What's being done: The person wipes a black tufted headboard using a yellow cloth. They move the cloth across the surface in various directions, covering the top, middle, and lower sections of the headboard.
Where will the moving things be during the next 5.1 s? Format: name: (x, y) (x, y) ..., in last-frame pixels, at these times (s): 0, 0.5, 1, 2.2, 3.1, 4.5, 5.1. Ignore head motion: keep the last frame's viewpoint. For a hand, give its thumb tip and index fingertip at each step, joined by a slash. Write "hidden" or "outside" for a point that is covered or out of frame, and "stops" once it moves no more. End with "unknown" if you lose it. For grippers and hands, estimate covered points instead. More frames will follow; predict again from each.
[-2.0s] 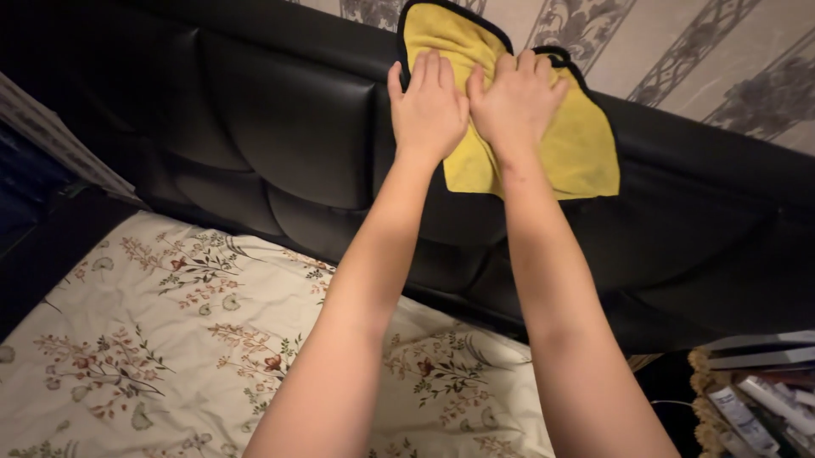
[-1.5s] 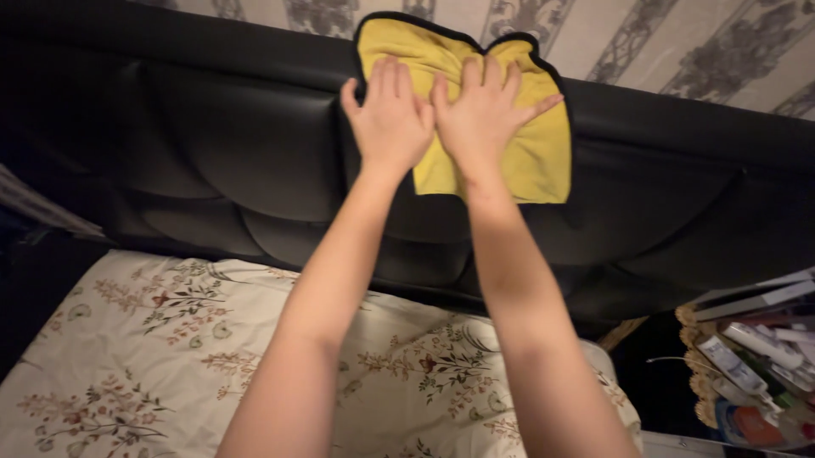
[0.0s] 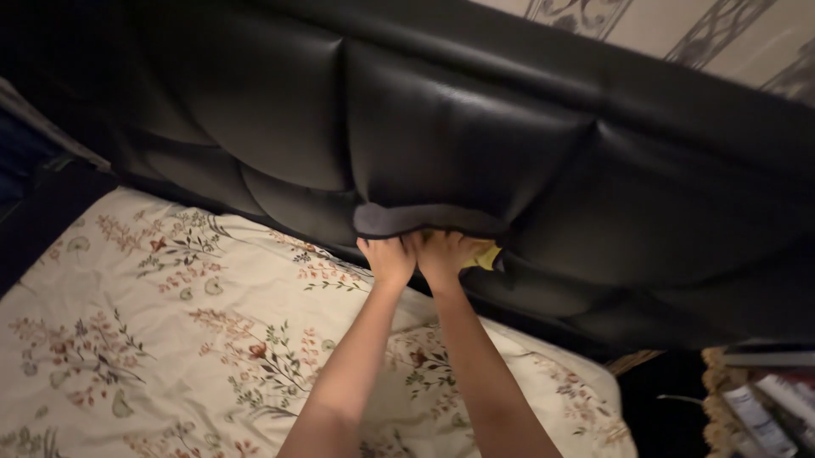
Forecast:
yellow cloth with black trim: (433, 234) (416, 243) (388, 227) (355, 223) (348, 108) (657, 152) (668, 171)
left hand: (405, 233)/(395, 221) (388, 231)/(385, 231) (362, 204)/(343, 200) (357, 241)/(349, 211) (357, 138)/(331, 61) (786, 153)/(736, 87) (655, 172)/(693, 118)
right hand: (423, 224)/(435, 239) (406, 245)/(407, 251) (374, 232)/(384, 226) (349, 234)/(355, 199) (338, 116)/(359, 78) (687, 128)/(734, 96) (651, 175)/(746, 131)

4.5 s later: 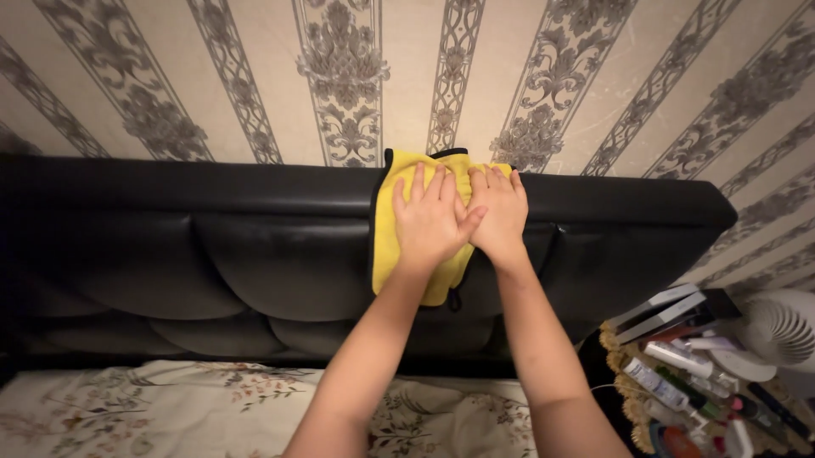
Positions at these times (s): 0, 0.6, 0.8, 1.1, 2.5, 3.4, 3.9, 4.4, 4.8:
yellow cloth with black trim: (433, 220) (440, 233) (439, 232) (445, 229) (595, 249) (592, 252) (598, 254) (602, 247) (650, 264)
left hand: (483, 209)/(451, 174) (429, 236)/(431, 200) (432, 235)/(434, 201) (435, 234)/(435, 200) (611, 257)/(614, 220) (612, 258)/(620, 228) (619, 261)/(628, 230) (556, 230)/(569, 212) (654, 265)/(650, 235)
right hand: (450, 198)/(471, 170) (434, 237)/(474, 195) (436, 228)/(475, 190) (436, 225)/(478, 193) (594, 257)/(607, 212) (595, 258)/(618, 214) (600, 262)/(625, 215) (609, 259)/(631, 216) (645, 274)/(681, 226)

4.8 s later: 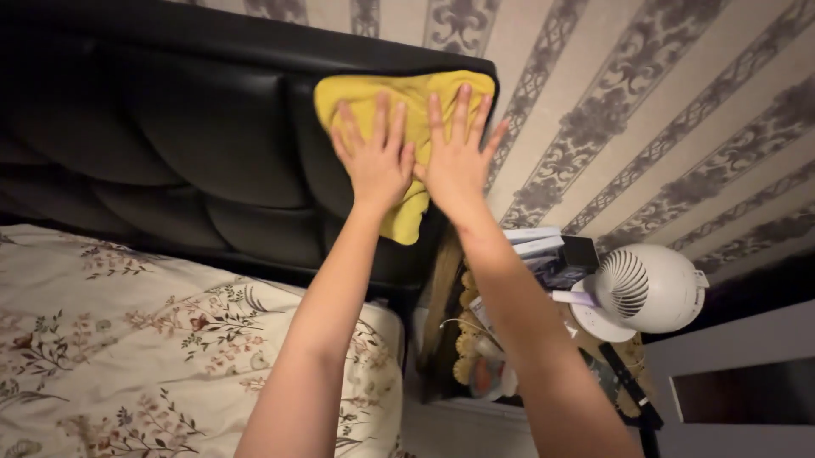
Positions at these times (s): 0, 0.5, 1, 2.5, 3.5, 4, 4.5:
yellow cloth with black trim: (406, 140) (408, 209) (451, 144) (405, 283) (362, 243) (421, 243) (548, 264)
left hand: (412, 143)/(403, 105) (412, 213)/(398, 187) (474, 134)/(487, 107) (409, 280)/(413, 264) (368, 245)/(367, 224) (414, 246)/(415, 234) (535, 268)/(538, 251)
right hand: (408, 155)/(431, 96) (415, 213)/(424, 179) (468, 124)/(496, 109) (422, 267)/(406, 268) (365, 245)/(393, 244) (414, 259)/(423, 234) (534, 270)/(549, 248)

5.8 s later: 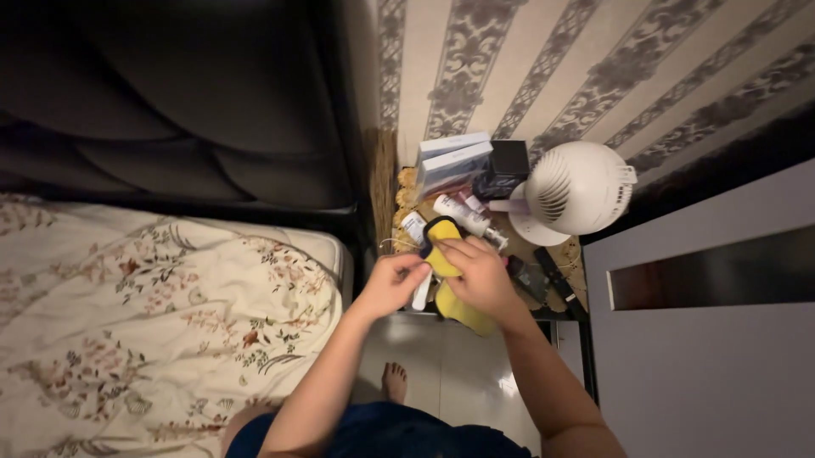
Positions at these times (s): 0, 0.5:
yellow cloth with black trim: (456, 271) (404, 278)
left hand: (430, 268)/(431, 275) (384, 266)/(395, 275)
right hand: (443, 269)/(436, 251) (410, 284)/(391, 259)

